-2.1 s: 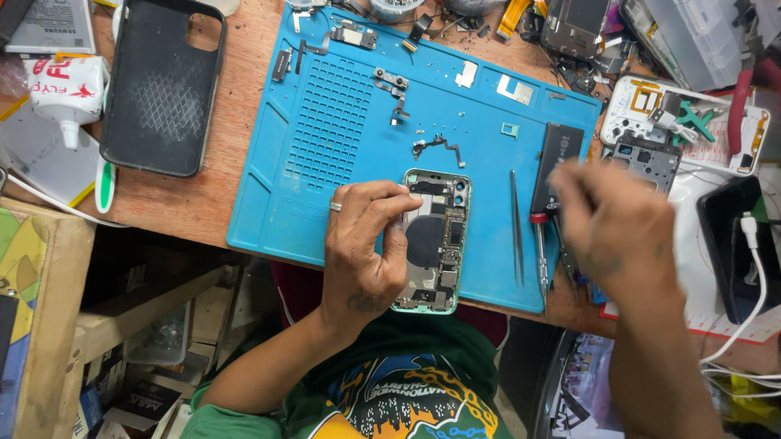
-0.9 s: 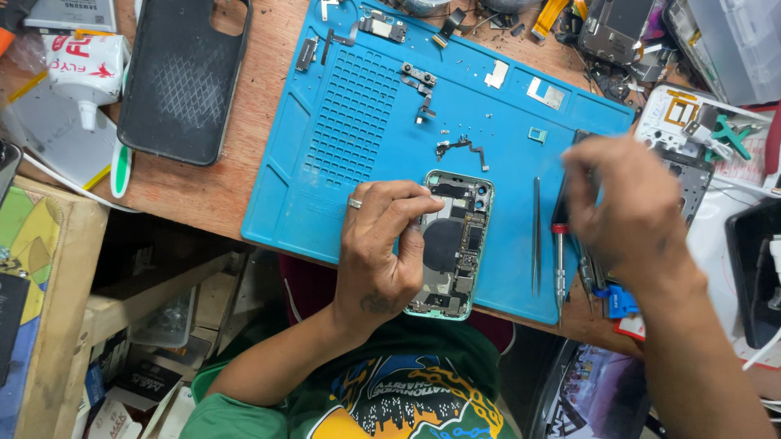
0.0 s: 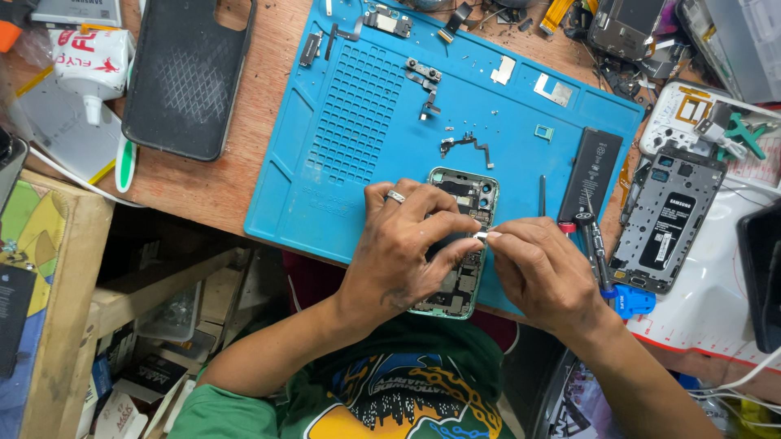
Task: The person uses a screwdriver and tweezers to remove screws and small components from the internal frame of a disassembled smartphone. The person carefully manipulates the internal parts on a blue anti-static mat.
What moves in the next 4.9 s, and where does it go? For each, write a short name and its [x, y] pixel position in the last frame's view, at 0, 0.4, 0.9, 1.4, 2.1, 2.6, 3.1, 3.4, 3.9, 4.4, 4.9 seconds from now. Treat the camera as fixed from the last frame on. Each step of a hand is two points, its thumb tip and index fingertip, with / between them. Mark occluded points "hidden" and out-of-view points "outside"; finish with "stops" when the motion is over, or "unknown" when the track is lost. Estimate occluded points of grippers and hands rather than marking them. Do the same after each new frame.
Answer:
silver precision screwdriver with black cap: [596, 250] [596, 250] [596, 250] [596, 250] [596, 250] [596, 250] [596, 250] [596, 250] [596, 250] [635, 254] [633, 245]
metal tweezers: [543, 199] [543, 199] [543, 199] [575, 222] [581, 218] [580, 215] [579, 216] [576, 216] [538, 217] stops
small metal bracket: [481, 235] [481, 237] [472, 225] hidden hidden hidden hidden [472, 214] [465, 215] [462, 214] [458, 214]
left hand: [477, 248]/[472, 229] [475, 249]/[466, 234] [466, 239]/[457, 223] [481, 228]/[471, 215] [488, 222]/[481, 210] [492, 223]/[482, 211] [488, 221]/[478, 209] [482, 225]/[472, 211] [470, 224]/[462, 209] [466, 222]/[458, 209] [462, 222]/[453, 208]
right hand: [491, 244]/[496, 231] [506, 245]/[516, 233] [545, 243]/[566, 228] [537, 236]/[555, 230] [538, 233]/[553, 228] [537, 232]/[553, 227] [536, 233]/[553, 227] [542, 233]/[562, 230] [584, 257]/[604, 239] [600, 246]/[633, 234] [631, 237]/[654, 203]

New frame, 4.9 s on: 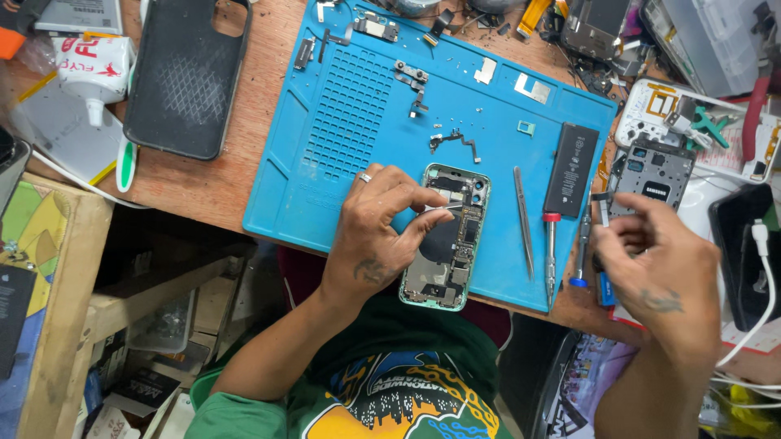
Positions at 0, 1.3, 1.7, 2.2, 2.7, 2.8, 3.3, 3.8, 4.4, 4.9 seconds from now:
silver precision screwdriver with black cap: [603, 222] [514, 221] [503, 218] [502, 216] [501, 215] [497, 215] [493, 214] [500, 218] [500, 218] [509, 210]
right hand: [608, 229]/[627, 197] [501, 225]/[551, 203] [491, 224]/[526, 197] [487, 221]/[524, 195] [484, 223]/[524, 194] [483, 224]/[520, 198] [485, 233]/[519, 201] [503, 226]/[533, 200] [499, 228]/[539, 196] [508, 224]/[551, 181]

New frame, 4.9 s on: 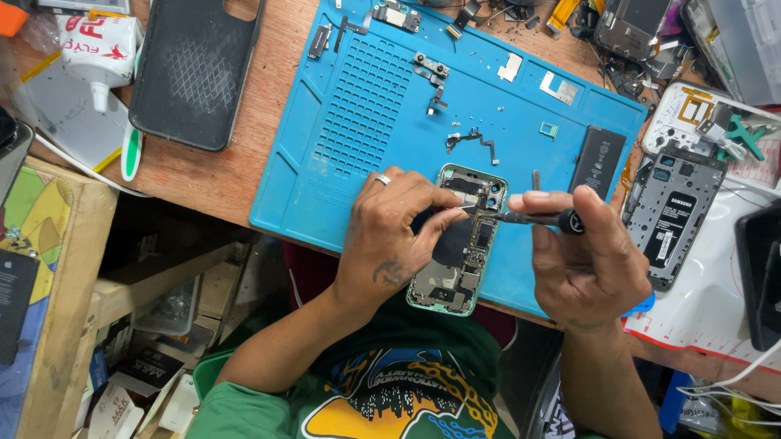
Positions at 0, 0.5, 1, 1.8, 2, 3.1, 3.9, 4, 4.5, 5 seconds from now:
silver precision screwdriver with black cap: [532, 218] [541, 220] [614, 234] [633, 235] [638, 231] [627, 229] [596, 267] [577, 269] [558, 259] [552, 252]
left hand: [463, 217]/[456, 203] [464, 218]/[456, 203] [475, 226]/[466, 214] [495, 217]/[487, 212] [497, 218]/[488, 215] [492, 213]/[481, 213] [494, 212]/[481, 211] [493, 212]/[482, 209] [484, 214]/[478, 215] [463, 217]/[477, 210]
right hand: [528, 232]/[579, 190] [546, 223]/[601, 189] [608, 233]/[682, 213] [592, 233]/[655, 209] [588, 230]/[651, 205] [574, 227]/[631, 199] [563, 281]/[586, 266] [546, 288]/[560, 266] [527, 284]/[533, 252] [515, 283]/[527, 244]

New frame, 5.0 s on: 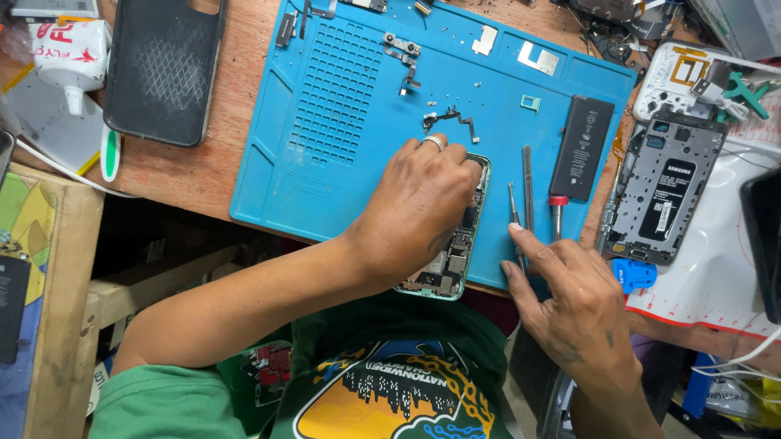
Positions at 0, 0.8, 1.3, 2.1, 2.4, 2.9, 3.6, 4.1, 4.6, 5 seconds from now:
silver precision screwdriver with black cap: [517, 229] [531, 243] stops
metal tweezers: [528, 201] [528, 201] [535, 186] [552, 178] [542, 177] [613, 181] [560, 203] [560, 200] [563, 195] [562, 193]
left hand: [446, 203]/[460, 194] [449, 202]/[459, 192] [453, 202]/[460, 193] [462, 196]/[459, 196] [471, 194]/[456, 199] [468, 194]/[455, 199] [462, 199]/[460, 198] [472, 192]/[459, 197] [468, 195]/[459, 195] [461, 199]/[460, 189]
right hand: [508, 269]/[517, 228] [527, 216]/[538, 206] [538, 207]/[544, 188] [553, 203]/[559, 173] [534, 196]/[552, 179] [572, 184]/[592, 172] [511, 202]/[541, 187] [513, 200]/[541, 184] stops

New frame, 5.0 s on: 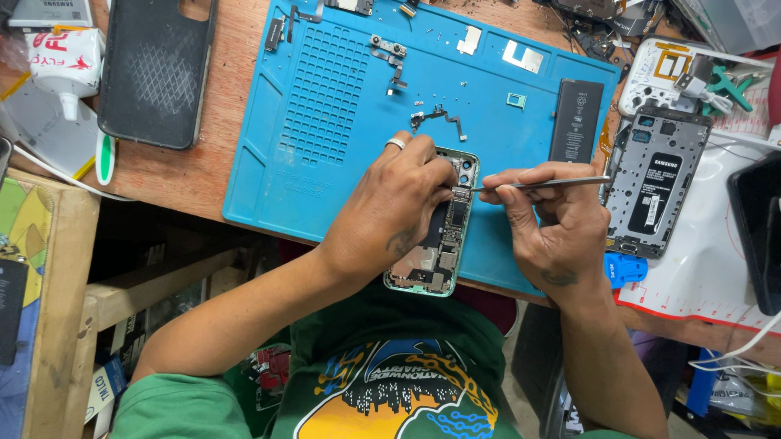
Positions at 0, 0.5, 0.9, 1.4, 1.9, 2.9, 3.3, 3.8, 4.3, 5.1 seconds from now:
metal tweezers: [542, 184] [541, 185] [541, 184] [534, 185] [533, 187] [536, 185] [609, 158] [546, 158] [522, 190] [522, 190]
left hand: [449, 196]/[448, 185] [437, 200]/[448, 188] [452, 208]/[452, 196] [446, 212]/[455, 197] [449, 207]/[453, 194] [433, 208]/[450, 192] [431, 209]/[449, 193] [432, 205]/[449, 185] [425, 203]/[443, 185] [422, 209]/[447, 188]
right hand: [502, 190]/[528, 174] [506, 192]/[537, 175] [509, 192]/[541, 178] [506, 194]/[537, 180] [505, 195]/[534, 181] [506, 193]/[534, 179] [568, 160]/[603, 150] [546, 183]/[565, 146] [530, 225]/[558, 202] [517, 239]/[528, 220]

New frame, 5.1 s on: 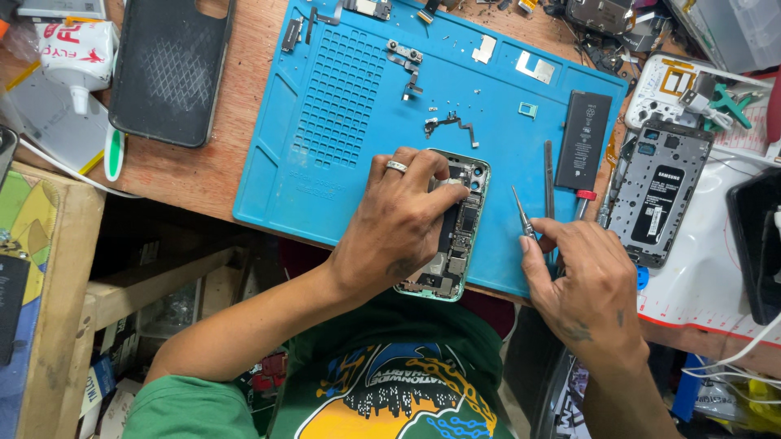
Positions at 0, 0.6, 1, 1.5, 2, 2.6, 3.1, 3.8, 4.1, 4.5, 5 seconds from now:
silver precision screwdriver with black cap: [530, 232] [505, 254] [505, 254] [570, 219] [606, 209] [623, 216] [566, 223] [565, 216] [569, 216] [589, 213] [566, 212]
left hand: [433, 212]/[459, 192] [474, 227]/[479, 205] [473, 230]/[477, 219] [467, 215]/[476, 211] [469, 212]/[474, 197] [463, 211]/[469, 195] [464, 211]/[471, 198] [466, 215]/[470, 196] [466, 216]/[471, 186] [446, 205]/[462, 185] [446, 209]/[461, 192]
right hand: [524, 244]/[535, 226] [508, 264]/[511, 242] [508, 261]/[510, 241] [563, 227]/[579, 210] [588, 221]/[615, 205] [630, 236]/[647, 210] [570, 225]/[636, 209] [554, 220]/[629, 197] [563, 214]/[637, 194] [584, 212]/[660, 193] [550, 210]/[621, 183]

